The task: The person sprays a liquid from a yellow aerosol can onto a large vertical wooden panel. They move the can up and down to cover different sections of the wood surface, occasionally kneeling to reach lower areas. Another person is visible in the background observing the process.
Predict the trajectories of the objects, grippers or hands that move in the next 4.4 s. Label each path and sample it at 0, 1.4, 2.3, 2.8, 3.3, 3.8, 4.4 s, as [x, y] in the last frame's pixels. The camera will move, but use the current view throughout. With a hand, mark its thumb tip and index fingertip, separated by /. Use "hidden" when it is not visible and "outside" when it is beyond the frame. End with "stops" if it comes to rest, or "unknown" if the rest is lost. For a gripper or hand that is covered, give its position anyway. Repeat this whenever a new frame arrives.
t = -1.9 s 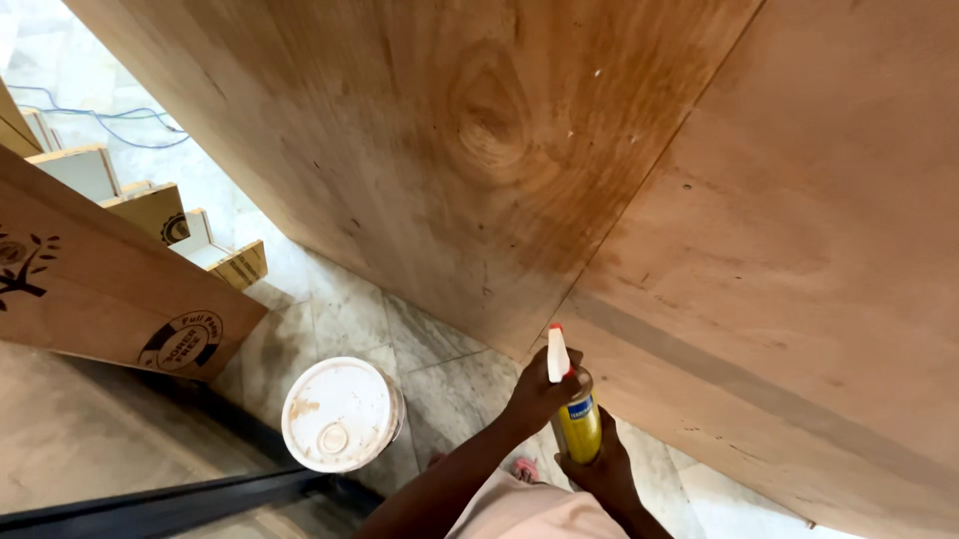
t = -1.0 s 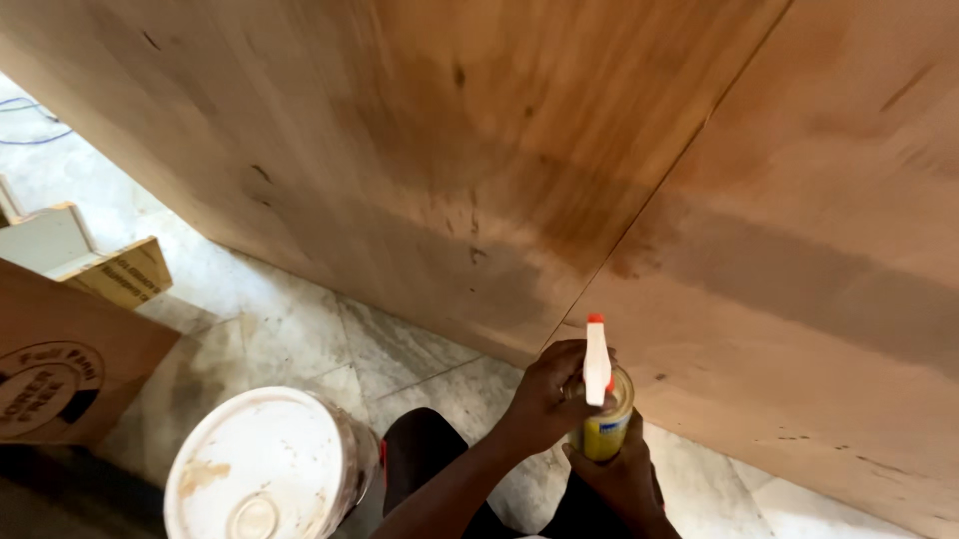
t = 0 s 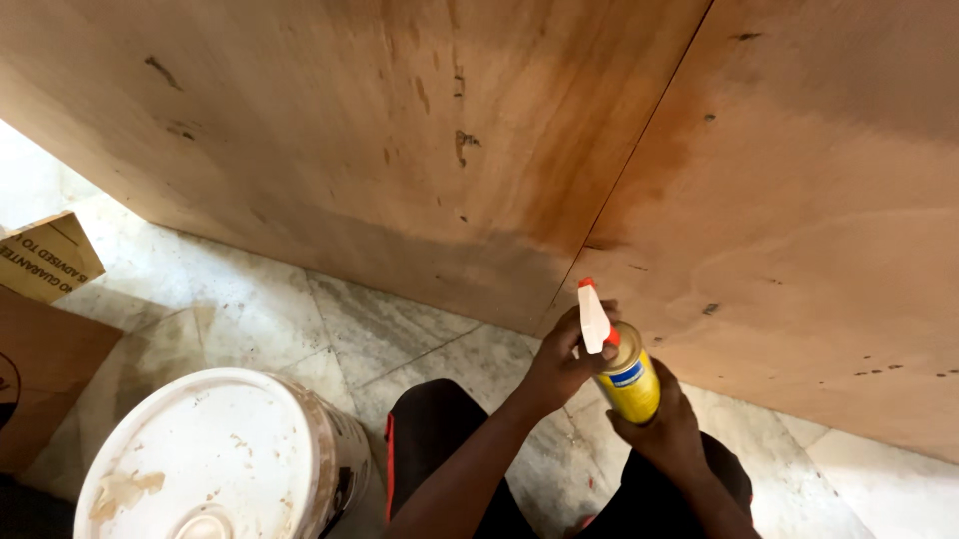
yellow spray can with white trigger nozzle: [626, 374] [601, 387] [504, 352] [516, 351] [516, 384] [515, 368] [513, 385]
left hand: [613, 349]/[607, 313] [567, 353]/[576, 356] [467, 327]/[474, 324] [485, 324]/[491, 318] [532, 361]/[524, 329] [513, 397]/[501, 342] [531, 422]/[517, 381]
right hand: [610, 414]/[652, 358] [620, 436]/[624, 376] [525, 393]/[520, 340] [527, 396]/[536, 342] [515, 380]/[527, 334] [504, 360]/[524, 327] [508, 353]/[519, 341]

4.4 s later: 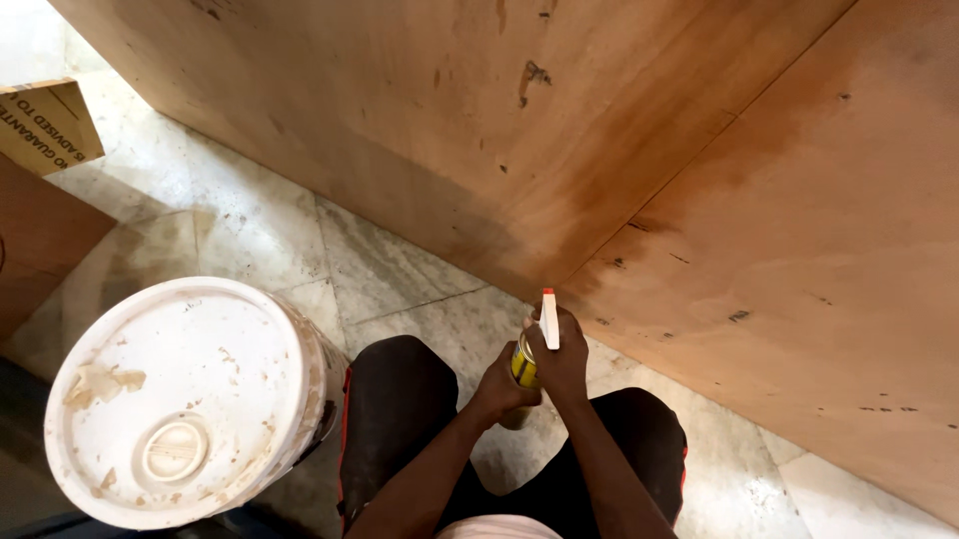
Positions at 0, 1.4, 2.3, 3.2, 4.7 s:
yellow spray can with white trigger nozzle: [527, 359] [533, 320] [498, 229] [489, 331] [377, 214]
left hand: [540, 399]/[529, 355] [570, 348]/[533, 292] [546, 262]/[494, 199] [513, 320]/[483, 311] [429, 223]/[383, 195]
right hand: [529, 326]/[541, 315] [532, 283]/[554, 279] [484, 186]/[515, 181] [451, 277]/[474, 277] [338, 169]/[374, 160]

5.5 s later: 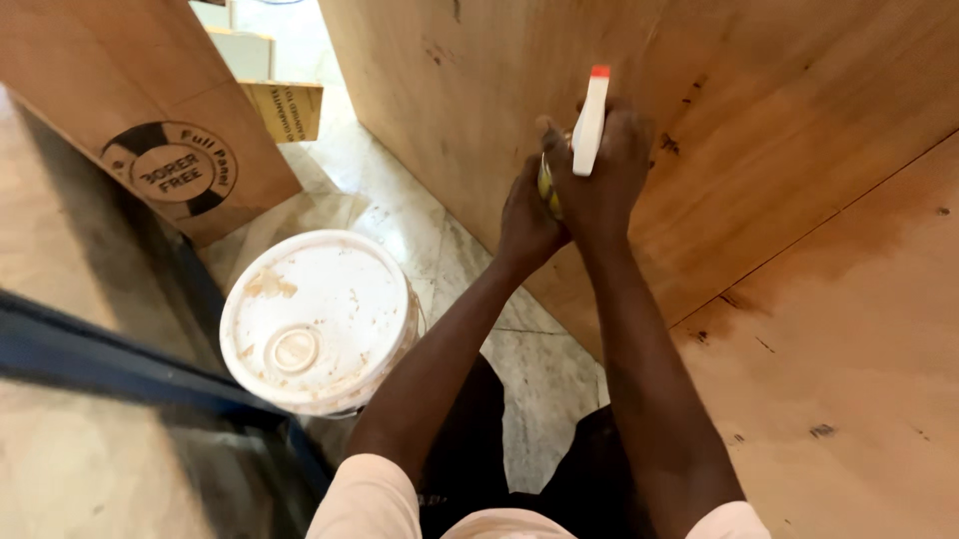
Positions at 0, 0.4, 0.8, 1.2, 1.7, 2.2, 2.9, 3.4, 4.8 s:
yellow spray can with white trigger nozzle: [551, 187] [569, 236] [628, 329] [636, 337] [729, 454] [821, 516] [745, 409] [473, 252] [316, 40]
white plastic bucket with lid: [319, 323] [319, 323] [310, 286] [440, 242] [476, 274] [654, 454] [720, 525] hidden hidden
left hand: [591, 212]/[555, 163] [523, 246]/[506, 183] [256, 286]/[199, 296] [364, 268]/[352, 295] [424, 286]/[405, 262] [575, 454]/[551, 379] [612, 434]/[610, 374] [507, 297]/[468, 262] [360, 61]/[317, 46]
right hand: [546, 129]/[577, 131] [584, 174]/[603, 171] [635, 280]/[652, 272] [660, 298]/[675, 287] [757, 419]/[768, 400] [824, 436]/[834, 420] [761, 354]/[770, 347] [448, 203]/[473, 180] outside

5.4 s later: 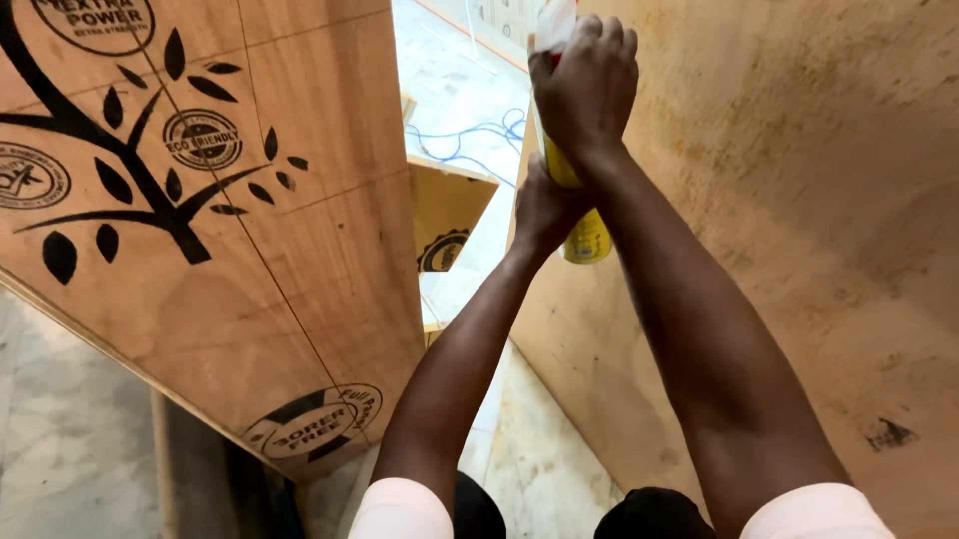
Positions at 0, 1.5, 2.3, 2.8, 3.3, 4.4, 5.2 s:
yellow spray can with white trigger nozzle: [572, 180] [562, 240] [524, 272] [517, 291] [519, 312] [519, 350] [541, 331]
left hand: [609, 191]/[556, 164] [597, 256]/[550, 236] [554, 288]/[520, 270] [544, 306]/[512, 292] [543, 322]/[514, 312] [535, 359]/[510, 350] [564, 359]/[537, 335]
right hand: [538, 49]/[580, 42] [541, 159]/[568, 149] [510, 221]/[531, 214] [504, 249]/[522, 242] [503, 267]/[521, 259] [505, 303]/[520, 300] [540, 293]/[559, 285]

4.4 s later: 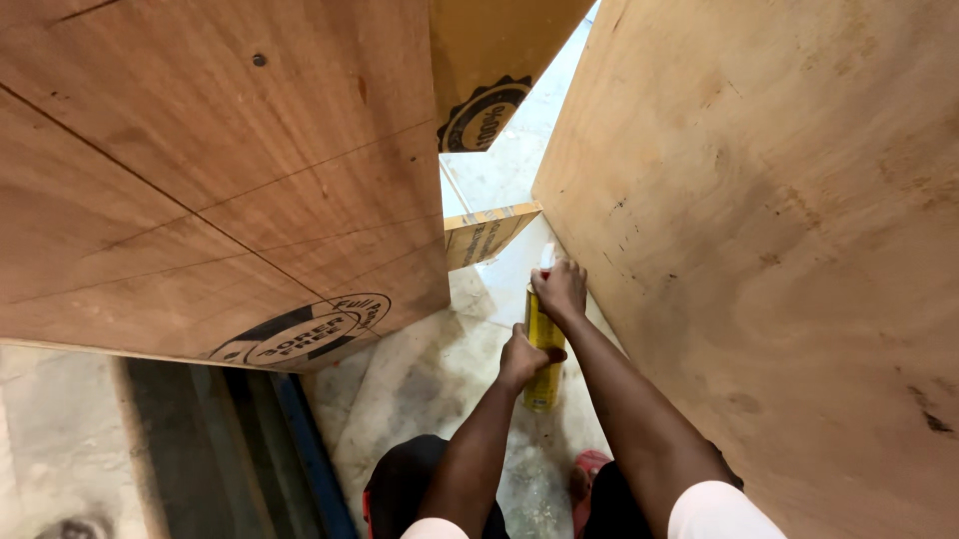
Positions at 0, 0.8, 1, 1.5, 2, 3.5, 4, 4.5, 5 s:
yellow spray can with white trigger nozzle: [544, 338] [599, 350] [634, 417] [667, 501] outside outside outside outside outside
left hand: [565, 357]/[530, 334] [623, 389]/[583, 342] [663, 455]/[620, 401] [691, 526]/[643, 481] outside/[660, 520] outside outside outside outside
right hand: [533, 271]/[553, 268] [615, 300]/[647, 289] [644, 352]/[670, 359] [658, 433]/[682, 434] [683, 463]/[697, 465] outside outside outside outside

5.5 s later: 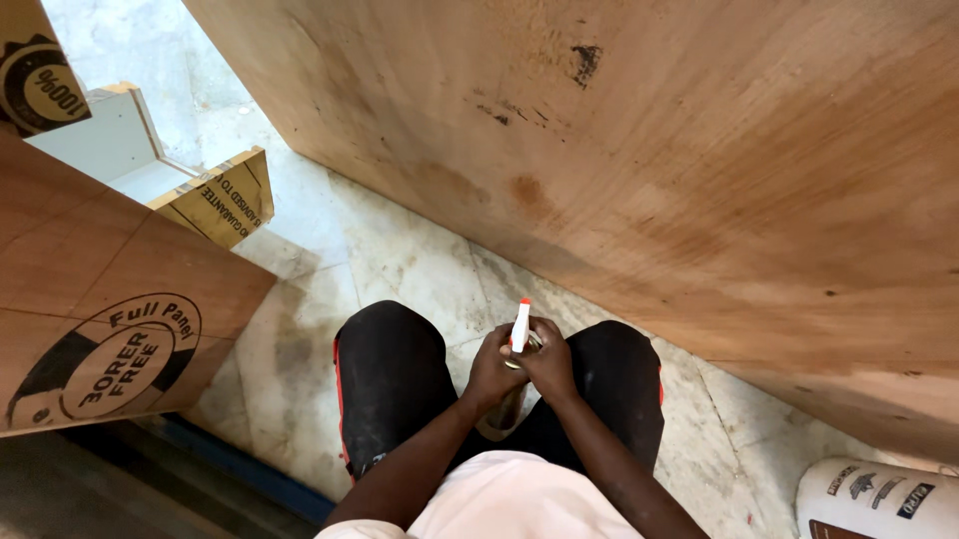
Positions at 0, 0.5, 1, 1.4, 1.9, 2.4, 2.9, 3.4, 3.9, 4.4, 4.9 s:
yellow spray can with white trigger nozzle: [511, 374] [484, 378] [449, 377] [426, 342] [381, 290] [326, 243] [343, 263] [241, 131] outside outside [418, 201]
left hand: [535, 370]/[516, 324] [504, 361]/[480, 321] [468, 360]/[435, 326] [453, 324]/[409, 276] [398, 267]/[356, 212] [335, 214]/[280, 180] [283, 152]/[313, 118] outside outside unknown
right hand: [502, 351]/[521, 321] [471, 347]/[485, 317] [432, 348]/[444, 321] [412, 309]/[424, 275] [368, 257]/[382, 220] [328, 292]/[361, 208] [349, 295]/[356, 192] [217, 183]/[267, 77] [47, 105]/outside outside [380, 222]/[446, 110]

